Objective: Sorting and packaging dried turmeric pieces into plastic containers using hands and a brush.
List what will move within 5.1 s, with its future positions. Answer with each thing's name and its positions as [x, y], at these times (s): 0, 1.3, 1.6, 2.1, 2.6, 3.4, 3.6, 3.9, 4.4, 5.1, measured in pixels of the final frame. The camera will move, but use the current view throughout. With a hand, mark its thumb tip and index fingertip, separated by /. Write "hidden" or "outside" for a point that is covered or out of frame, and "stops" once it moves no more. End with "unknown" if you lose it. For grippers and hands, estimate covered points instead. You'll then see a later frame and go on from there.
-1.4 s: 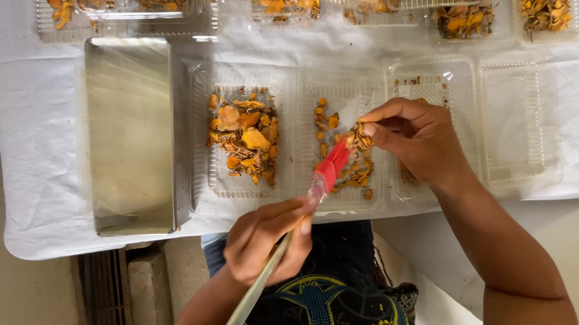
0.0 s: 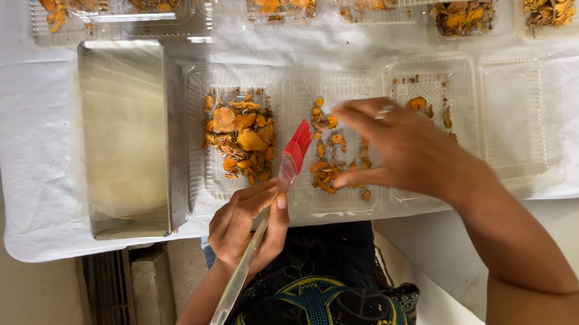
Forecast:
red silicone brush with clear handle: [267, 217] [257, 223] [256, 224] [292, 233] [277, 229] [272, 226] [273, 225] [274, 220] [276, 219] [270, 219]
bunch of dried turmeric pieces: [329, 172] [318, 165] [328, 164] [343, 136] [371, 131] hidden hidden hidden hidden hidden
bunch of dried turmeric pieces: hidden hidden hidden hidden [337, 166] [337, 166] [337, 166] [337, 166] [337, 166] [320, 152]
left hand: [284, 197]/[277, 195] [273, 199]/[267, 198] [272, 200]/[267, 198] [310, 214]/[305, 212] [296, 209]/[291, 206] [290, 204]/[285, 201] [294, 201]/[286, 196] [293, 195]/[287, 193] [295, 193]/[288, 189] [290, 191]/[284, 189]
right hand: [336, 188]/[334, 110] [319, 182]/[321, 140] [332, 166]/[324, 147] [361, 146]/[355, 121] [390, 137]/[388, 110] [450, 146]/[469, 117] [357, 206]/[355, 131] [357, 185]/[347, 140] [368, 205]/[346, 151] [338, 169]/[330, 127]

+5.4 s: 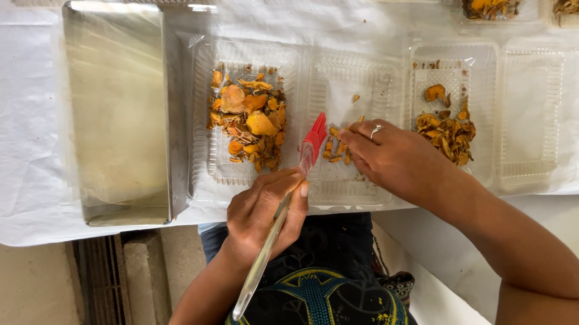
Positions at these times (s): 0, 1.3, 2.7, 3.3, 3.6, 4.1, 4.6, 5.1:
red silicone brush with clear handle: [281, 213] [289, 217] [296, 219] [294, 219] [291, 222] [282, 218] [284, 220] [317, 229]
bunch of dried turmeric pieces: hidden [355, 142] [355, 142] [355, 142] [355, 142] [345, 148] [349, 150] [392, 135]
left hand: [304, 185]/[298, 181] [312, 190]/[306, 187] [317, 192]/[309, 185] [316, 192]/[309, 185] [313, 192]/[306, 184] [301, 198]/[293, 189] [302, 199]/[296, 189] [336, 220]/[336, 205]
right hand: [353, 155]/[341, 133] [464, 136]/[445, 117] [363, 132]/[354, 114] [388, 143]/[366, 121] [366, 140]/[353, 121] [338, 159]/[340, 129] [350, 154]/[347, 148] [387, 135]/[380, 123]

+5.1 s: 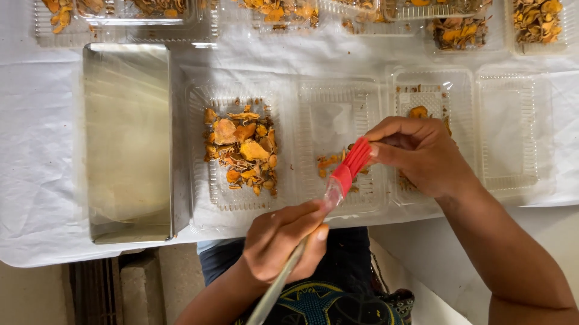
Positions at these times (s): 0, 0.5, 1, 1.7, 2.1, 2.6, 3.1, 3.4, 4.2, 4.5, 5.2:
red silicone brush with clear handle: [306, 237] [288, 233] [276, 230] [280, 232] [281, 231] [279, 230] [288, 239] [305, 242] [268, 228] stops
bunch of dried turmeric pieces: [367, 149] [425, 148] hidden hidden hidden hidden hidden hidden hidden hidden hidden
bunch of dried turmeric pieces: hidden [346, 170] [346, 170] [337, 167] [336, 167] [332, 171] [358, 159] [373, 148] hidden hidden hidden
left hand: [323, 228]/[323, 214] [307, 214]/[303, 208] [299, 205]/[292, 197] [304, 207]/[297, 199] [303, 205]/[296, 197] [302, 206]/[296, 198] [297, 237]/[293, 227] [312, 252]/[306, 236] [288, 205]/[283, 199] stops
right hand: [371, 150]/[364, 140] [439, 158]/[433, 144] [377, 185]/[376, 157] [346, 182]/[336, 154] [356, 180]/[330, 153] [343, 182]/[332, 166] [356, 166]/[352, 158] [372, 157]/[368, 145] [391, 173]/[387, 147] [381, 171]/[366, 164] [318, 205]/[312, 172]

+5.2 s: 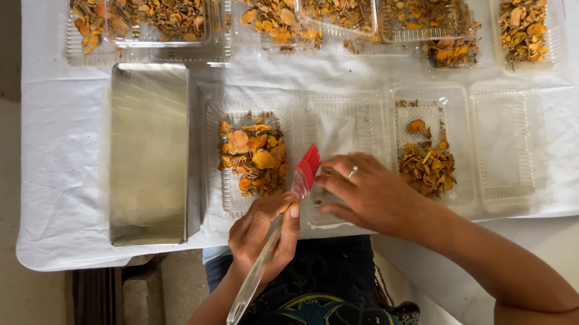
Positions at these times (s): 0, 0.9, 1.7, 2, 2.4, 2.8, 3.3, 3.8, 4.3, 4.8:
red silicone brush with clear handle: [274, 233] [266, 227] [268, 229] [269, 228] [290, 243] [309, 248] [290, 238] [285, 236] stops
bunch of small turmeric bits: hidden hidden [351, 191] [343, 189] [368, 167] [369, 165] [423, 157] hidden hidden hidden
left hand: [295, 206]/[294, 201] [282, 203]/[280, 198] [284, 205]/[281, 199] [286, 206]/[282, 199] [306, 233]/[302, 226] [331, 226]/[329, 220] [311, 214]/[308, 208] [306, 213]/[302, 208] stops
right hand: [322, 212]/[317, 181] [343, 183]/[341, 177] [369, 190]/[345, 175] [370, 196]/[347, 188] [374, 164]/[368, 153] [377, 159]/[370, 152] [432, 165]/[432, 153] [382, 181]/[369, 181] [344, 201]/[337, 183] [358, 194]/[347, 191]

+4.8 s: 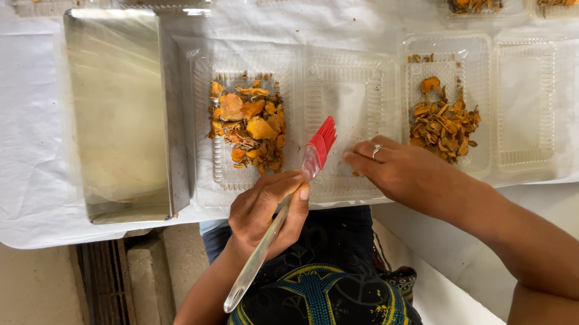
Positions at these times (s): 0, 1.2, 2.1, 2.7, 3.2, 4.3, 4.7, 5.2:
red silicone brush with clear handle: [282, 212] [285, 216] [250, 231] [224, 225] [196, 236] [189, 223] [186, 215] [180, 213]
pale dried turmeric slice: hidden hidden hidden hidden hidden [232, 109] [234, 107] [187, 113]
left hand: [308, 185]/[304, 183] [305, 194]/[302, 187] [275, 206]/[269, 185] [246, 199]/[233, 180] [214, 243]/[204, 218] [197, 246]/[192, 222] [187, 244]/[182, 220] [184, 223]/[186, 206]
right hand: [363, 165]/[351, 162] [475, 132]/[470, 116] [422, 197]/[423, 178] [443, 177]/[447, 158] [317, 123]/[302, 111] [369, 158]/[371, 151] [281, 126]/[271, 112] [265, 129]/[270, 125]

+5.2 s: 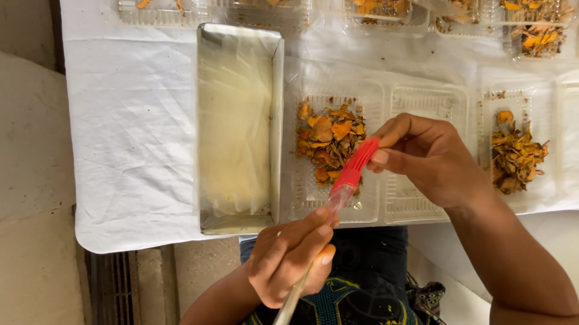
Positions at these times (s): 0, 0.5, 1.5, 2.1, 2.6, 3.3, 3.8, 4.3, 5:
red silicone brush with clear handle: [321, 237] [330, 251] [333, 254] [318, 254] [349, 252] [337, 255] [338, 248] [337, 256] [331, 256]
pale dried turmeric slice: [373, 153] [430, 167] hidden hidden hidden hidden hidden hidden hidden
orange dried turmeric slice: [341, 129] [341, 129] [341, 129] [355, 157] [380, 149] [467, 195] [467, 195] [467, 195] hidden
thin dried turmeric piece: hidden hidden hidden hidden hidden [373, 148] [402, 159] [412, 155] hidden
left hand: [328, 247]/[326, 230] [341, 272]/[337, 248] [337, 284]/[332, 267] [327, 278]/[319, 258] [362, 261]/[356, 240] [353, 253]/[347, 233] [356, 232]/[349, 220] [351, 254]/[343, 237] [335, 286]/[330, 266]
right hand: [377, 157]/[382, 153] [434, 180]/[430, 169] [385, 152]/[379, 141] [359, 158]/[356, 151] [379, 149]/[374, 146] [392, 146]/[383, 141] [421, 167]/[413, 157] [428, 156]/[423, 150] [358, 156]/[370, 158]

